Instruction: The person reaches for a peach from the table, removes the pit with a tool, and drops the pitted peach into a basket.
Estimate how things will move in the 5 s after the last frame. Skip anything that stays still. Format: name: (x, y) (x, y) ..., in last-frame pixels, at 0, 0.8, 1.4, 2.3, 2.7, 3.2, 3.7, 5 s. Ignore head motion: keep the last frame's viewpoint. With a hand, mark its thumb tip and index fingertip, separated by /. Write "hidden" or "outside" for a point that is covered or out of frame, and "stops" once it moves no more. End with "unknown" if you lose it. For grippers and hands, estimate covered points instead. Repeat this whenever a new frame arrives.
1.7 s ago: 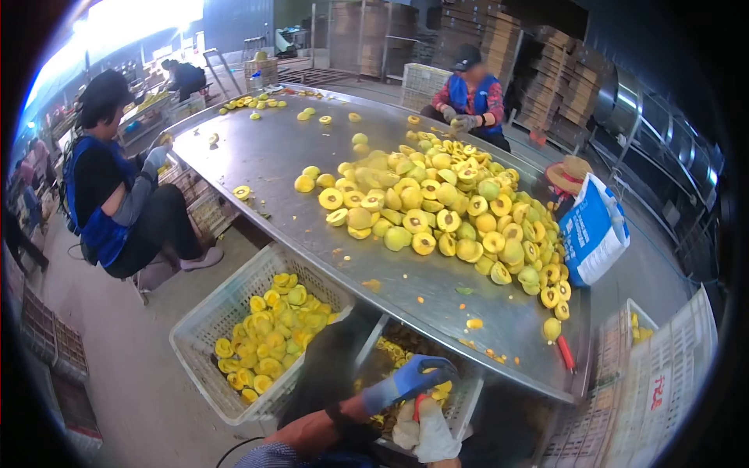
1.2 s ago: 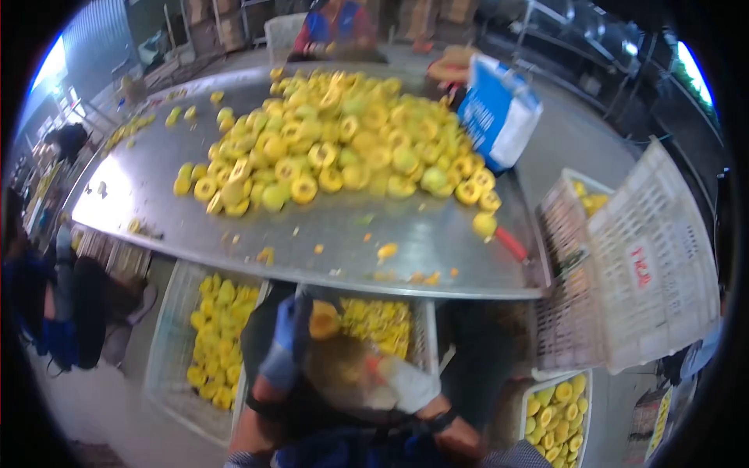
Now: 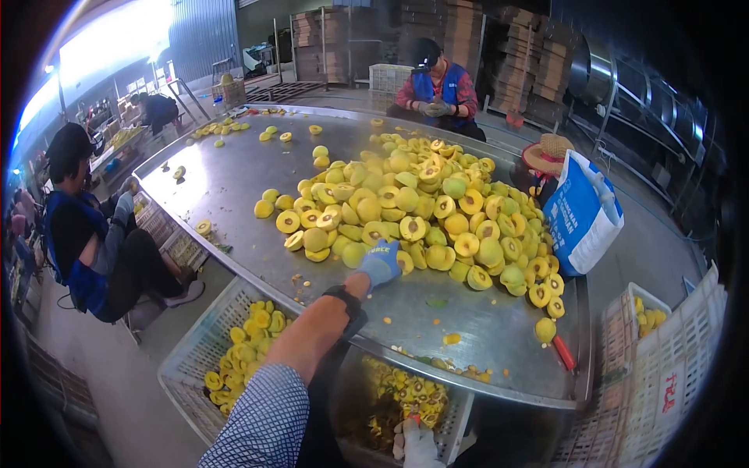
red-handled pitting tool: (414, 419) (443, 407) (487, 403) (429, 408) (424, 416) (418, 428) (407, 441) (411, 394)
yellow peach half: (401, 262) (468, 331) (476, 353) (430, 388) (430, 393) (436, 412) (375, 384) hidden
greenish peach half: (353, 254) (353, 254) (353, 254) (353, 254) (353, 254) (353, 254) (353, 254) (406, 376)
left hand: (399, 266)/(394, 246) (447, 312)/(438, 306) (479, 367)/(480, 341) (422, 377)/(433, 374) (443, 398)/(443, 392) (436, 395)/(448, 401) (376, 375)/(376, 369) (397, 365)/(410, 364)
right hand: (410, 425)/(402, 433) (436, 408)/(422, 417) (472, 408)/(463, 413) (417, 421)/(420, 409) (406, 434)/(409, 420) (421, 432)/(403, 435) (414, 439)/(407, 443) (403, 417)/(401, 398)

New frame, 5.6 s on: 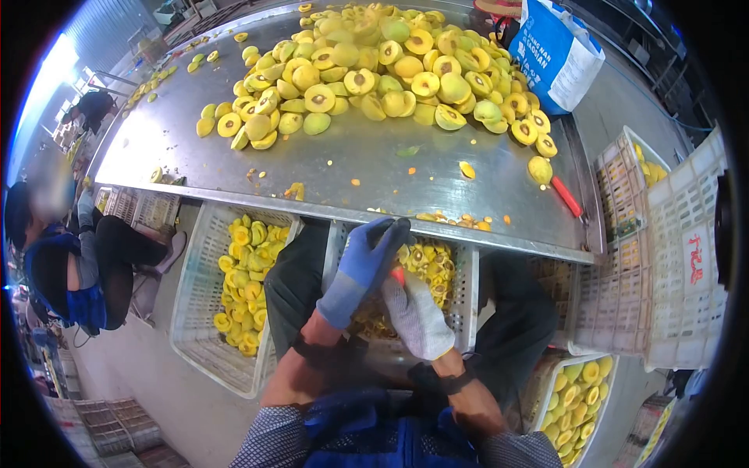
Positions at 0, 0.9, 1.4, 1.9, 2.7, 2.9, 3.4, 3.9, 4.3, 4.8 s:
red-handled pitting tool: (398, 275) (399, 299) (416, 288) (410, 278) (401, 275) (399, 278) (399, 281) (400, 288) (400, 292) (402, 299)
greenish peach half: (399, 250) (416, 273) hidden hidden hidden hidden hidden hidden hidden hidden
yellow peach half: (258, 126) (258, 126) (258, 126) (270, 154) (387, 251) (380, 254) (393, 257) (400, 258) (407, 266) (411, 278)
left hand: (398, 224)/(403, 232) (407, 240)/(429, 259) (247, 164)/(236, 161) (264, 145)/(268, 135) (373, 240)/(374, 232) (384, 243)/(385, 232) (404, 255)/(409, 245) (409, 256)/(417, 246) (412, 256)/(421, 250) (414, 260)/(425, 260)
right hand: (390, 289)/(389, 283) (415, 301)/(387, 313) (422, 288)/(412, 314) (399, 293)/(399, 290) (391, 298)/(387, 285) (387, 293)/(384, 285) (398, 289)/(383, 314) (411, 287)/(395, 317) (412, 289)/(391, 312) (411, 300)/(392, 325)

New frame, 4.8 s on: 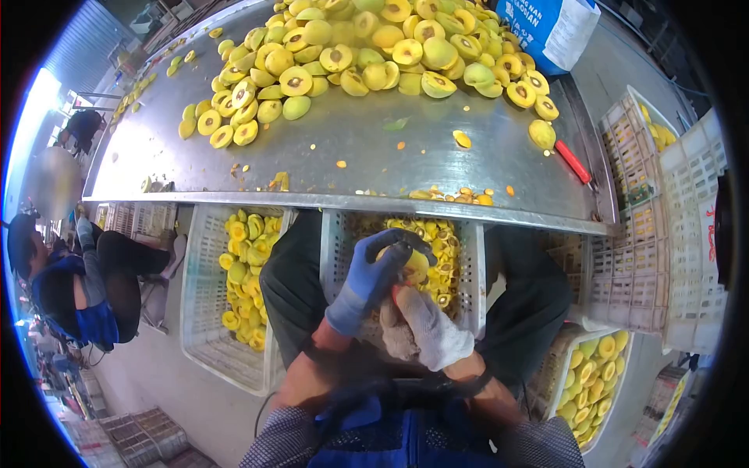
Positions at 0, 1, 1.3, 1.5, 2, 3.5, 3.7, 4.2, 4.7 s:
red-handled pitting tool: (397, 290) (412, 275) (419, 270) (395, 261) (360, 261) (378, 260) (328, 235) (373, 258) (390, 266)
yellow peach half: (406, 266) (209, 248) hidden hidden hidden hidden hidden hidden hidden
yellow peach half: (246, 132) (246, 132) (251, 133) (256, 141) (353, 231) hidden hidden hidden hidden
yellow peach half: (221, 137) (221, 137) (221, 137) (221, 137) (221, 137) (225, 144) (278, 198) (368, 232) (377, 251)
left hand: (407, 246)/(420, 245) (218, 180)/(208, 176) (253, 133)/(239, 125) (261, 146)/(249, 134) (325, 211)/(346, 212) (233, 147)/(219, 143) (281, 196)/(273, 166) (357, 209)/(368, 214) (392, 222)/(397, 219)
right hand: (406, 291)/(389, 319) (414, 278)/(410, 304) (410, 280)/(411, 295) (386, 275)/(390, 275) (353, 281)/(354, 259) (369, 275)/(375, 268) (326, 253)/(327, 238) (370, 280)/(370, 267) (393, 276)/(381, 290)

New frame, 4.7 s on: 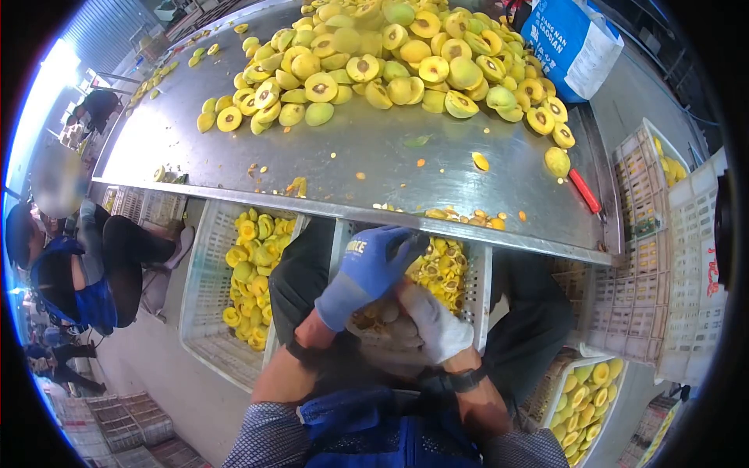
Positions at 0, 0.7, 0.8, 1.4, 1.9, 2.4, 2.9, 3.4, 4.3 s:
red-handled pitting tool: (403, 282) (406, 335) (420, 320) (422, 288) (415, 249) (396, 297) (391, 291) (389, 295) (406, 287)
yellow peach half: (392, 266) (401, 293) (340, 279) hidden hidden hidden hidden hidden hidden
yellow peach half: (268, 113) (268, 113) (268, 113) (255, 102) (374, 274) (369, 270) (385, 264) (396, 272) hidden
left hand: (409, 239)/(413, 236) (384, 256)/(401, 265) (340, 258)/(349, 255) (281, 112)/(261, 110) (370, 282)/(361, 235) (339, 253)/(364, 242) (367, 247)/(376, 243) (390, 253)/(399, 255) (270, 135)/(254, 125)
right hand: (405, 292)/(391, 304) (408, 349)/(393, 342) (422, 343)/(413, 327) (417, 294)/(418, 310) (401, 253)/(389, 256) (395, 321)/(392, 300) (388, 306)/(391, 291) (386, 304)/(378, 323) (406, 293)/(402, 315)

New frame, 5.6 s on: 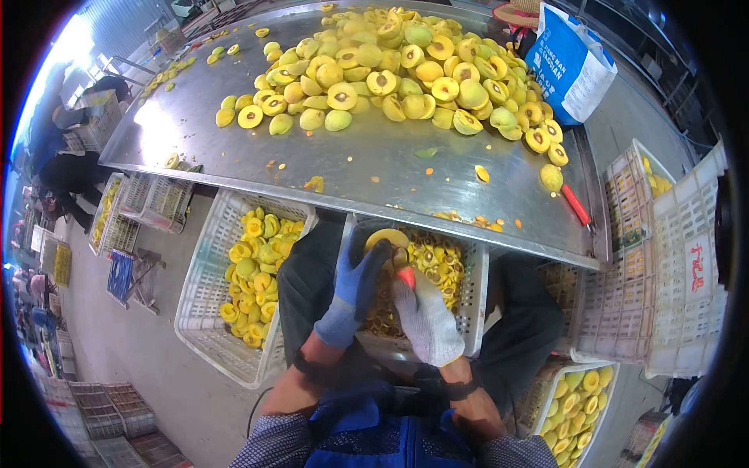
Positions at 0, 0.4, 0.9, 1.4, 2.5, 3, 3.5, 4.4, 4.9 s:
red-handled pitting tool: (406, 276) (406, 278) (403, 278) (401, 301) (419, 280) (404, 267) (407, 260) (402, 281) (404, 301)
yellow peach half: (386, 246) (393, 251) (406, 258) (416, 280) hidden hidden hidden hidden hidden
yellow peach half: (311, 119) (311, 119) (311, 119) (311, 119) (314, 133) (342, 205) (397, 234) (418, 258) (405, 259)
left hand: (387, 243)/(387, 229) (394, 237)/(396, 230) (412, 248)/(418, 249) (409, 253)/(430, 267) (322, 142)/(314, 120) (332, 192)/(349, 179) (383, 217)/(395, 212) (412, 234)/(426, 240) (374, 235)/(390, 237)
right hand: (400, 290)/(402, 277) (399, 285)/(395, 285) (398, 287)/(386, 306) (403, 301)/(392, 310) (416, 284)/(411, 302) (396, 282)/(399, 277) (400, 290)/(394, 271) (407, 283)/(392, 297) (404, 311)/(398, 324)

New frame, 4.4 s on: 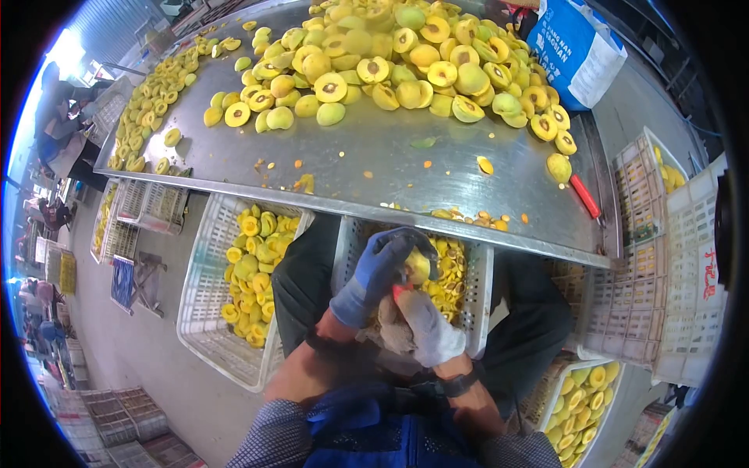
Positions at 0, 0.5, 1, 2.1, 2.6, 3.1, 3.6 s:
red-handled pitting tool: (398, 291) (401, 311) (422, 282) (413, 258) (426, 255) (423, 261) (417, 270)
greenish peach half: (330, 113) (330, 113) (330, 113) (403, 225) (412, 228) (416, 233) (419, 248)
left hand: (408, 239)/(424, 245) (367, 240)/(386, 240) (316, 126)/(299, 114) (380, 213)/(398, 206) (390, 210)/(413, 211) (405, 217)/(414, 216) (415, 233)/(425, 234)
right hand: (403, 295)/(388, 309) (400, 324)/(395, 335) (417, 295)/(416, 309) (407, 278)/(402, 272) (417, 279)/(418, 266) (412, 276)/(412, 266) (416, 279)/(404, 301)

